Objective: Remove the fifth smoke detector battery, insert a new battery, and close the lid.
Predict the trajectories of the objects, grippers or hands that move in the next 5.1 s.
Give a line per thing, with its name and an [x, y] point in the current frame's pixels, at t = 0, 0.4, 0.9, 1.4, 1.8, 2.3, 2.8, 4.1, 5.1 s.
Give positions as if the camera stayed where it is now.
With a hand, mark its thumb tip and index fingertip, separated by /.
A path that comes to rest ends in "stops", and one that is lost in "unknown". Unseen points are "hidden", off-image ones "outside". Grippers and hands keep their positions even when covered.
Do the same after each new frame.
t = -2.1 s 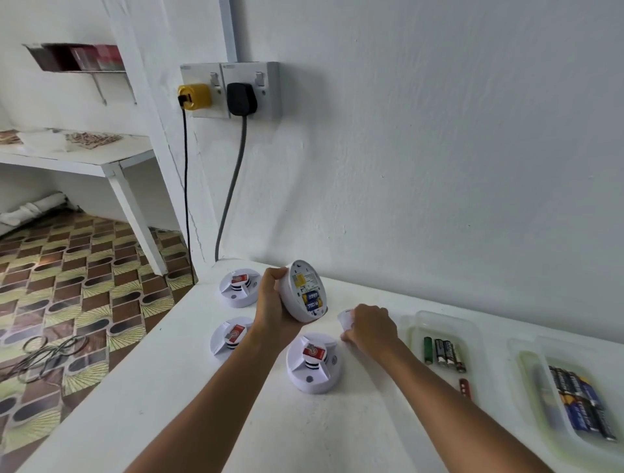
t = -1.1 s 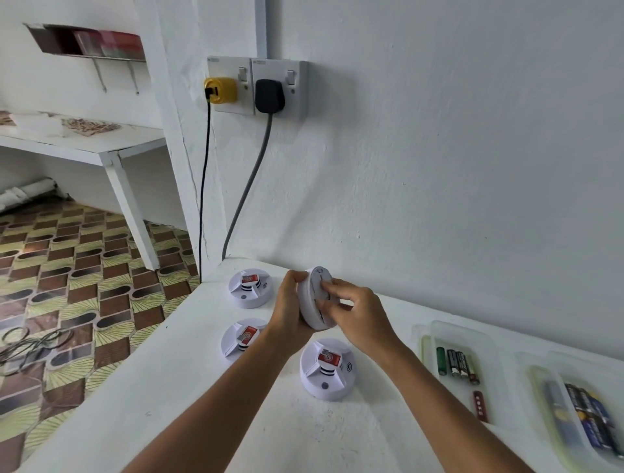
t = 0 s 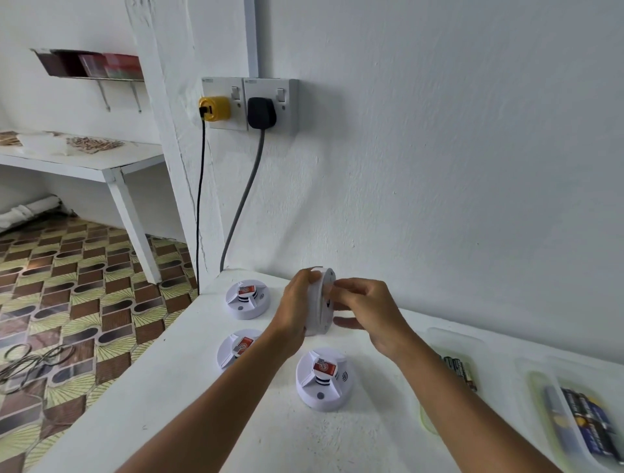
white round smoke detector: [318, 301] [345, 311] [346, 421] [347, 452] stops
left hand: [318, 272]/[334, 282] [337, 270]/[312, 238] [313, 405]/[312, 367] [314, 455]/[315, 428] [314, 450]/[315, 431] [314, 454]/[317, 433] [311, 448]/[314, 430] [308, 448]/[313, 432] [306, 449]/[313, 434]
right hand: [327, 287]/[323, 290] [366, 282]/[335, 287] [364, 458]/[347, 381] outside/[353, 416] outside/[352, 415] outside/[348, 413] [395, 422]/[344, 409] [384, 428]/[351, 422] [380, 450]/[342, 414]

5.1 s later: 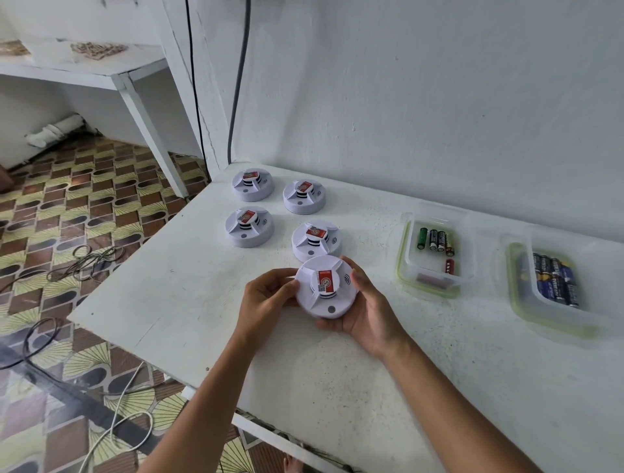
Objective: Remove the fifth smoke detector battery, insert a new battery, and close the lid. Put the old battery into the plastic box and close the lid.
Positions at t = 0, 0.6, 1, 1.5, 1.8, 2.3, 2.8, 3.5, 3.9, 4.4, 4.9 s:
white round smoke detector: [326, 286] [326, 286] [326, 286] [325, 286] [329, 284] [354, 207] [359, 201] [367, 205] stops
clear plastic box with a few mixed batteries: [435, 251] [435, 251] [435, 251] [435, 251] [435, 251] [435, 251] [435, 251] [435, 251] [458, 239] [446, 230] [506, 184]
clear lid with green rim: [428, 260] [428, 260] [428, 260] [428, 260] [428, 260] [428, 260] [428, 260] [428, 260] [422, 253] [382, 167] [463, 214]
left hand: [295, 283]/[301, 274] [296, 283]/[302, 274] [294, 284]/[301, 273] [299, 285]/[302, 274] [307, 285]/[307, 274] [334, 200]/[340, 197] [320, 203]/[323, 189] [398, 234]/[397, 223] [389, 227]/[402, 226] [354, 134]/[365, 132] [436, 218]/[415, 202]
right hand: [345, 270]/[324, 258] [342, 270]/[324, 259] [343, 269]/[324, 258] [340, 273]/[327, 258] [343, 271]/[328, 261] [330, 224]/[368, 183] [349, 216]/[363, 191] [456, 238]/[478, 212] [482, 248]/[477, 236] [460, 250]/[461, 236] [477, 183]/[449, 190]

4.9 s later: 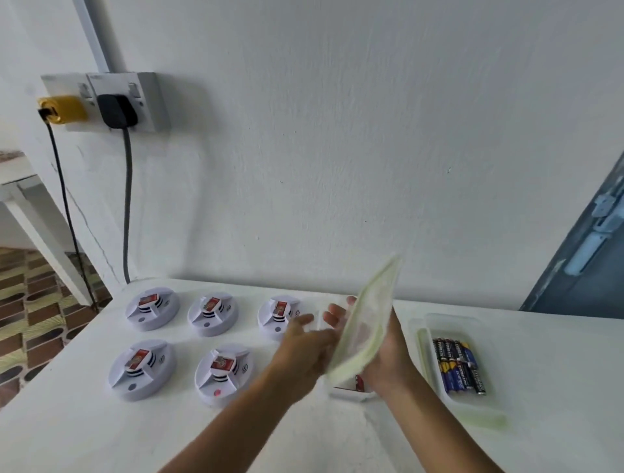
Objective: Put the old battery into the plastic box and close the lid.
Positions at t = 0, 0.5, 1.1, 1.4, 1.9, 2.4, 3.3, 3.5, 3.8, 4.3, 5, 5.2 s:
clear plastic box with a few mixed batteries: [349, 382] [349, 382] [349, 382] [349, 382] [349, 382] [349, 382] [349, 382] [349, 382] [349, 382] [348, 366] [341, 372] [336, 372]
clear lid with green rim: [365, 320] [343, 330] [343, 346] [340, 347] [342, 349] [343, 344] [344, 350] [344, 354] [348, 354] [343, 352] [336, 354] [334, 354]
left hand: [338, 335]/[319, 314] [318, 312]/[309, 304] [319, 347]/[301, 328] [317, 347]/[299, 329] [344, 407]/[344, 348] [346, 391]/[342, 338] [319, 350]/[304, 339] [322, 356]/[305, 345] [341, 377]/[334, 332] [341, 409]/[341, 356] [332, 400]/[321, 333] [332, 399]/[317, 340]
right hand: [368, 292]/[347, 300] [369, 317]/[364, 305] [369, 334]/[377, 309] [369, 335]/[378, 319] [343, 407]/[344, 332] [341, 395]/[345, 326] [366, 348]/[384, 325] [370, 353]/[388, 329] [347, 376]/[351, 316] [340, 407]/[332, 333] [339, 411]/[359, 342] [344, 397]/[354, 333]

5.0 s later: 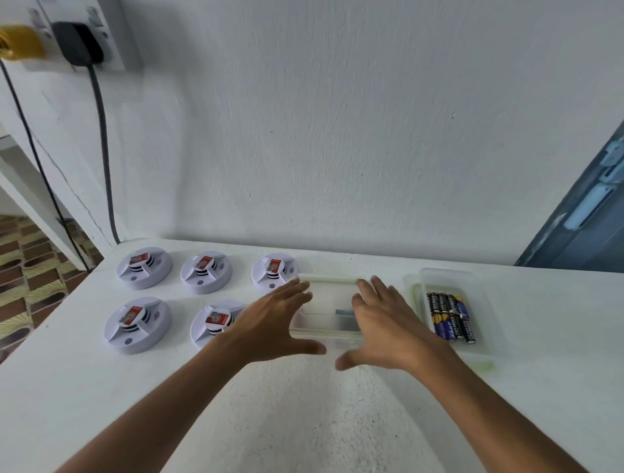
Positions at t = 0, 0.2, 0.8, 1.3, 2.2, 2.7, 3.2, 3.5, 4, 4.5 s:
left hand: [325, 349]/[315, 288] [325, 348]/[311, 295] [319, 346]/[309, 306] [340, 335]/[331, 292] [330, 354]/[332, 308] [316, 316]/[316, 302] [328, 344]/[308, 287] [328, 345]/[308, 297] [315, 328]/[314, 308] [337, 365]/[327, 289]
right hand: [332, 359]/[353, 296] [337, 347]/[348, 288] [337, 343]/[346, 298] [352, 318]/[352, 314] [332, 360]/[338, 327] [340, 310]/[344, 273] [341, 349]/[343, 287] [340, 349]/[343, 290] [318, 333]/[352, 288] [339, 321]/[353, 301]

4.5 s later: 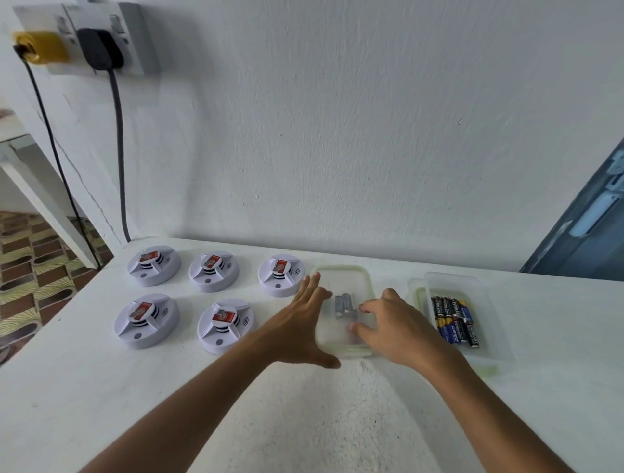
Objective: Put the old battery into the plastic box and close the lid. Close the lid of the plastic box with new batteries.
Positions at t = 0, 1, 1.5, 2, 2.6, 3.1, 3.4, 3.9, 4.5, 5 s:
clear plastic box with blue and black batteries: [455, 320] [455, 320] [464, 322] [535, 307] [469, 319] [585, 339] stops
clear lid with green rim: [451, 332] [451, 332] [451, 332] [460, 316] [418, 245] [492, 293] [507, 280] [474, 276] [449, 308] [457, 307]
left hand: [340, 365]/[332, 290] [338, 332]/[340, 269] [409, 318]/[413, 302] [416, 285]/[430, 281] [352, 235]/[361, 222] [432, 281]/[429, 279] [584, 302]/[542, 265] [444, 268]/[451, 258] [419, 308]/[404, 289] [463, 339]/[436, 289]
right hand: [344, 321]/[358, 302] [341, 339]/[352, 283] [479, 323]/[493, 329] [543, 312]/[561, 327] [463, 313]/[480, 327] [553, 267]/[502, 263] [543, 263]/[504, 261] [507, 283]/[497, 275] [482, 308]/[485, 294] [467, 320]/[464, 294]

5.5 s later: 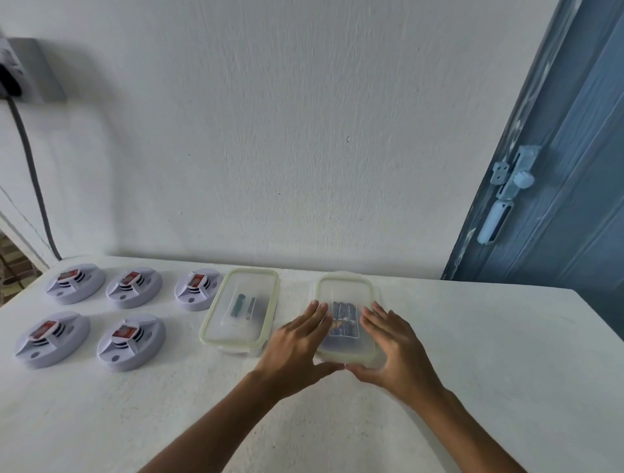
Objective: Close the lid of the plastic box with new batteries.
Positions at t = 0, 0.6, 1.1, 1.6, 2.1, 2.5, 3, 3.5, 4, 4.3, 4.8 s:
clear plastic box with blue and black batteries: [345, 324] [354, 324] [357, 326] [356, 324] [355, 331] [353, 331] [346, 329] [354, 330] stops
left hand: [347, 363]/[330, 318] [322, 324]/[337, 302] [337, 349]/[334, 291] [336, 349]/[333, 301] [348, 342]/[335, 294] [345, 377]/[339, 300] [340, 374]/[340, 299] [313, 350]/[351, 330] [348, 356]/[336, 311] [344, 369]/[338, 308] [342, 358]/[341, 303]
right hand: [343, 357]/[361, 314] [368, 321]/[364, 290] [361, 352]/[366, 307] [360, 346]/[369, 317] [362, 333]/[357, 319] [356, 354]/[351, 329] [338, 373]/[342, 329] [355, 319]/[357, 304] [347, 338]/[359, 290] [359, 370]/[355, 296] [351, 360]/[352, 297]

